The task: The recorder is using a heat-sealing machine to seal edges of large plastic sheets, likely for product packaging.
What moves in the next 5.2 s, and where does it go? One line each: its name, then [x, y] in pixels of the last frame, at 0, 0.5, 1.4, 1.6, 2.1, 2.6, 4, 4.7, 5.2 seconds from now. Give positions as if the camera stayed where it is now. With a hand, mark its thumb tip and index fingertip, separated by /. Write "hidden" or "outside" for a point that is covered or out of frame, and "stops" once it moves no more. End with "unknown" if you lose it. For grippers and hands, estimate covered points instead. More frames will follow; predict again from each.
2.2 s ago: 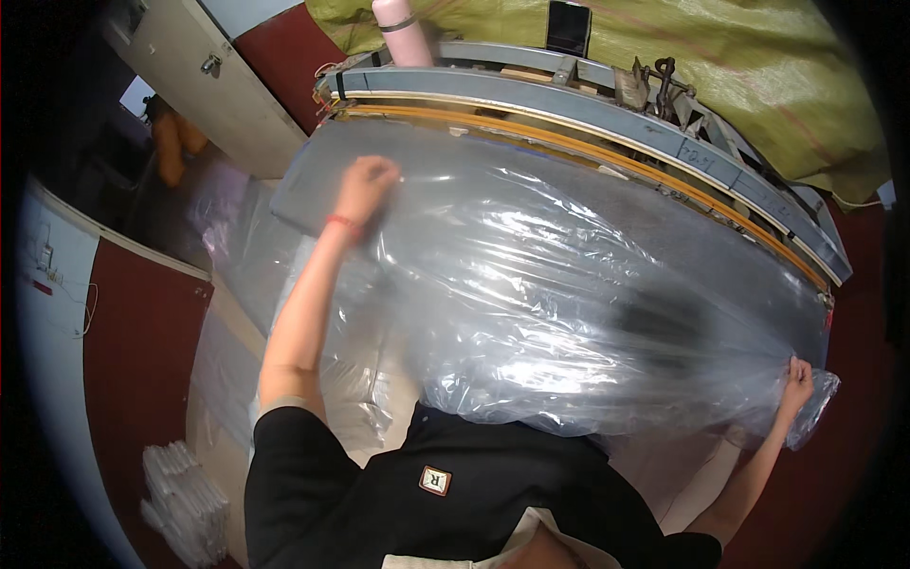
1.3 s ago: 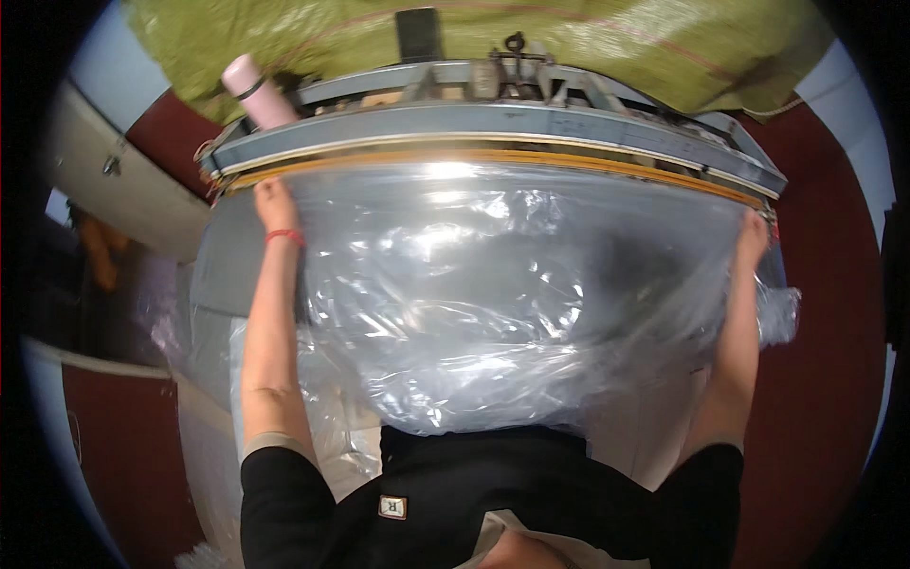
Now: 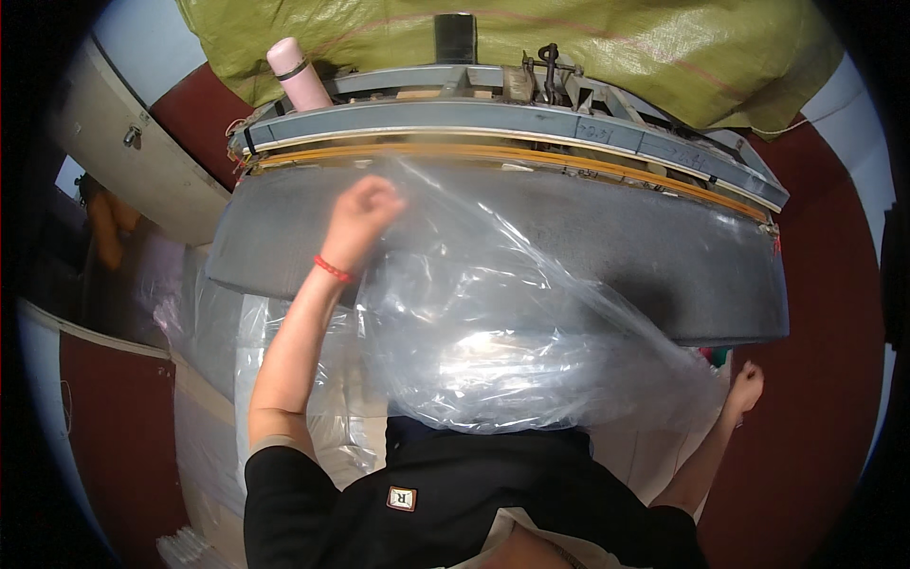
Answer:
large clear plastic sheet: [491, 327] [475, 337] [444, 281] [437, 289] [400, 297] [374, 309] [387, 301] [579, 313] [623, 299]
left hand: [398, 208]/[395, 196] [423, 251]/[420, 232] [271, 206]/[248, 190] [263, 202]/[246, 194] [233, 337]/[233, 334] [182, 361]/[183, 361] [268, 472]/[262, 456] [645, 239]/[640, 211] [671, 252]/[678, 215]
right hand: [749, 361]/[752, 367] [431, 195]/[424, 181] [777, 274]/[782, 279] [776, 268]/[782, 274] [767, 230]/[774, 232] [566, 138]/[565, 133] [636, 220]/[614, 198] [654, 337]/[654, 320] [735, 253]/[685, 248]

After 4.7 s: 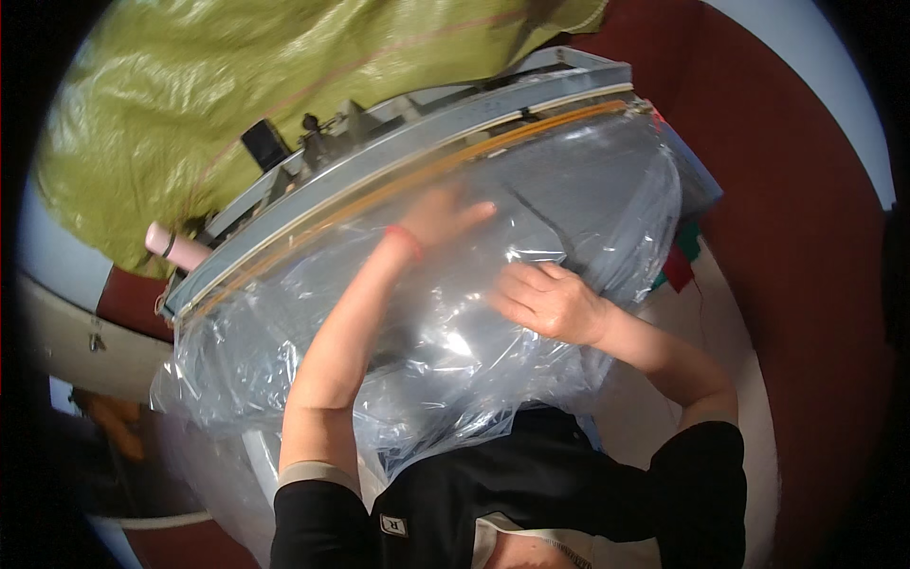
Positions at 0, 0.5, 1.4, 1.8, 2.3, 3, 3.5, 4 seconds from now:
large clear plastic sheet: [441, 320] [471, 287] [499, 285] [507, 284] [360, 354] [383, 343] [399, 348] [411, 311]
left hand: [481, 215]/[468, 191] [490, 217]/[488, 176] [436, 252]/[431, 258] [366, 307]/[366, 308] [153, 396]/[150, 398] [263, 329]/[256, 317] [293, 286]/[277, 275] [231, 287]/[238, 286]
right hand: [520, 304]/[504, 291] [574, 168]/[526, 196] [623, 166]/[623, 165] [670, 153]/[682, 152] [671, 142]/[678, 145] [682, 141]/[689, 145] [753, 161]/[749, 157] [670, 118]/[668, 115]

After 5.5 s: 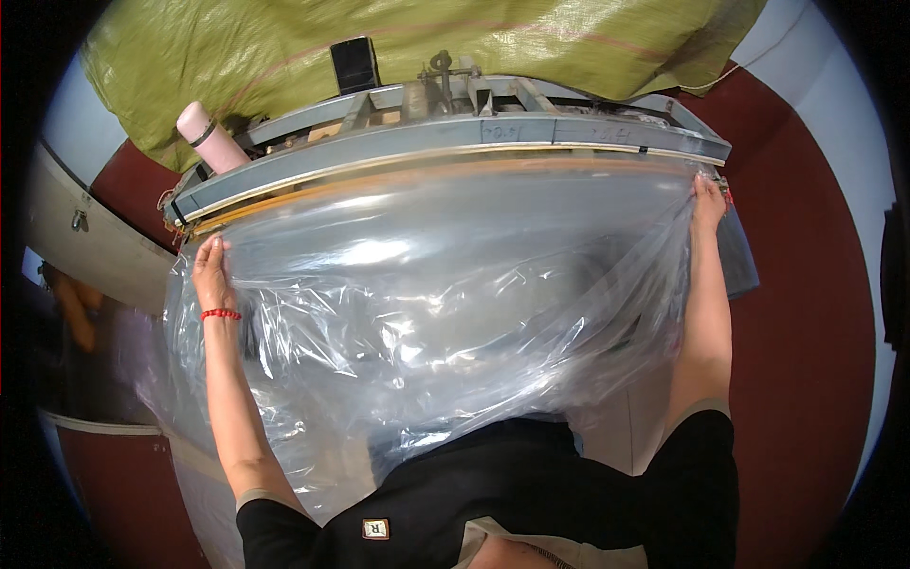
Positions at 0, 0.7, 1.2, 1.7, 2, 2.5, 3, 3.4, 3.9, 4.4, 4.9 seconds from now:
large clear plastic sheet: [448, 306] [463, 285] [466, 295] [399, 336] [430, 361] [428, 338] [427, 336] [425, 334] [446, 310] [453, 299] [464, 310]
left hand: [218, 241]/[217, 234] [237, 216]/[234, 221] [214, 219]/[213, 218] [235, 295]/[229, 289] [302, 337]/[277, 299] [271, 270]/[249, 242] [248, 245]/[241, 243] [266, 251]/[251, 244] [220, 228]/[223, 231] [214, 222]/[214, 226] [207, 236]/[206, 235]
right hand: [697, 176]/[699, 173] [692, 168]/[697, 172] [691, 154]/[699, 154] [596, 199]/[600, 198] [714, 240]/[720, 245] [717, 241]/[721, 246] [716, 240]/[721, 246] [717, 241]/[721, 245] [697, 190]/[695, 190] [677, 168]/[681, 173] [716, 182]/[722, 181]

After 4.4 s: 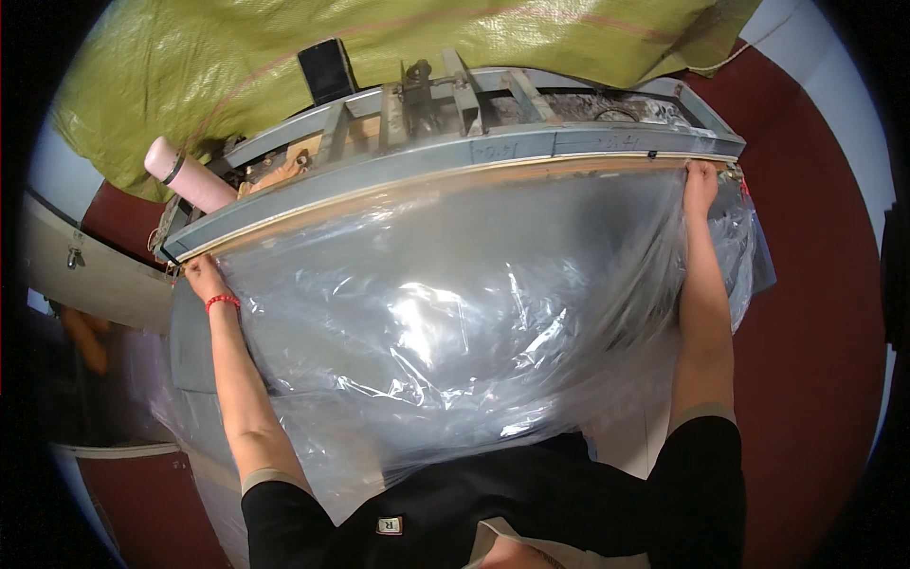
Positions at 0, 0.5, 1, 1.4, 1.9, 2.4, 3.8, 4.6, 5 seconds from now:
large clear plastic sheet: [455, 320] [466, 343] [467, 358] [447, 358] [424, 435] [412, 438] [404, 362] [526, 316] [552, 318]
left hand: [205, 249]/[206, 252] [198, 270]/[197, 269] [460, 455]/[461, 444] [179, 366]/[175, 359] [501, 213]/[477, 161] [450, 361]/[436, 359] [208, 296]/[184, 289] [672, 446]/[681, 413] [653, 408]/[664, 371]
right hand: [691, 162]/[694, 168] [733, 184]/[739, 181] [742, 212]/[739, 221] [713, 147]/[702, 159] [614, 254]/[599, 245] [585, 193]/[566, 177] [754, 230]/[756, 236] [734, 217]/[730, 224] [741, 220]/[738, 228]

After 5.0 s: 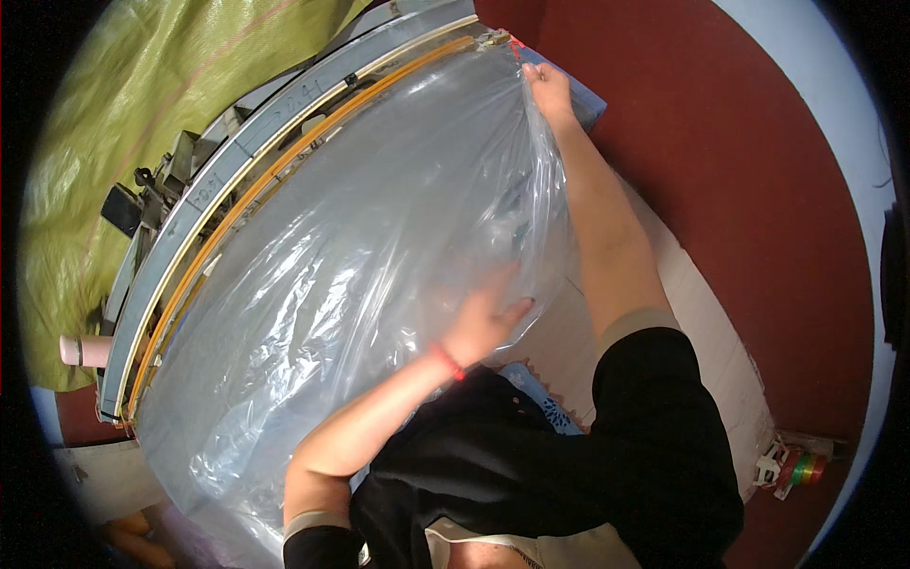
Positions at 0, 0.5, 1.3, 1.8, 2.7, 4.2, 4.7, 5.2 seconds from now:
large clear plastic sheet: [370, 284] [364, 309] [287, 449] [356, 326] [300, 368] [291, 326] [247, 431] [296, 400]
left hand: [524, 308]/[512, 263] [523, 359]/[520, 310] outside [167, 438]/[153, 421] [172, 383]/[161, 383] [137, 399]/[137, 398] [158, 465]/[153, 463] [251, 506]/[252, 501]
right hand: [525, 68]/[531, 78] [522, 68]/[531, 73] [537, 65]/[542, 69] [551, 64]/[561, 66] [598, 66]/[588, 69] [456, 41]/[461, 45] [201, 227]/[187, 197] [304, 178]/[309, 175]

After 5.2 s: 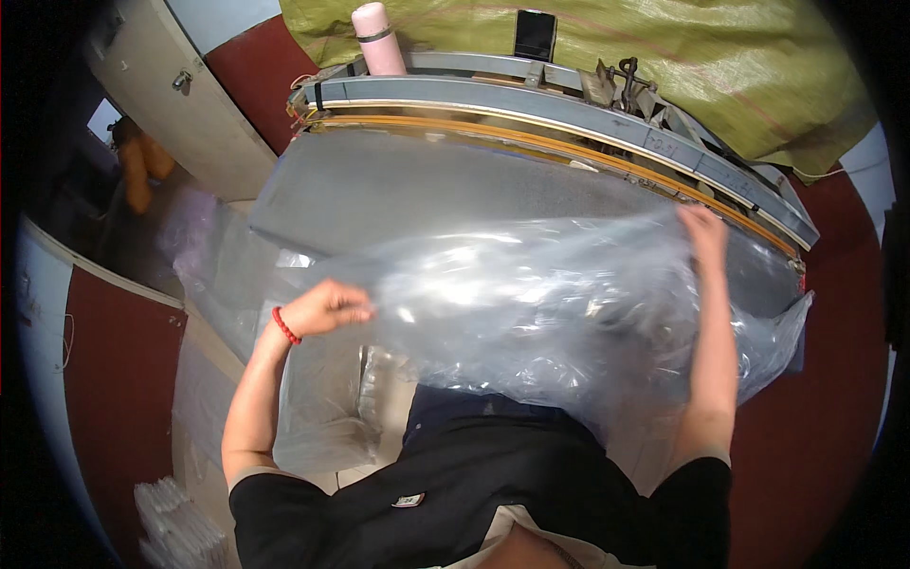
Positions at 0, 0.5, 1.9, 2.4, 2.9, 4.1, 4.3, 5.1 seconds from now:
large clear plastic sheet: [540, 313] [517, 290] [613, 344] [542, 340] [540, 297] [524, 311] [541, 309] [550, 314]
left hand: [364, 313]/[366, 309] [245, 124]/[240, 126] [621, 431]/[647, 436] [445, 364]/[446, 342] [219, 102]/[214, 88] [411, 174]/[409, 157] [419, 202]/[414, 173] [453, 192]/[444, 186]
right hand: [685, 217]/[684, 217] [817, 358]/[814, 364] [807, 333]/[804, 337] [802, 326]/[803, 332] [802, 329]/[805, 334] [805, 337]/[807, 345] [805, 334]/[807, 343] [811, 342]/[809, 347]

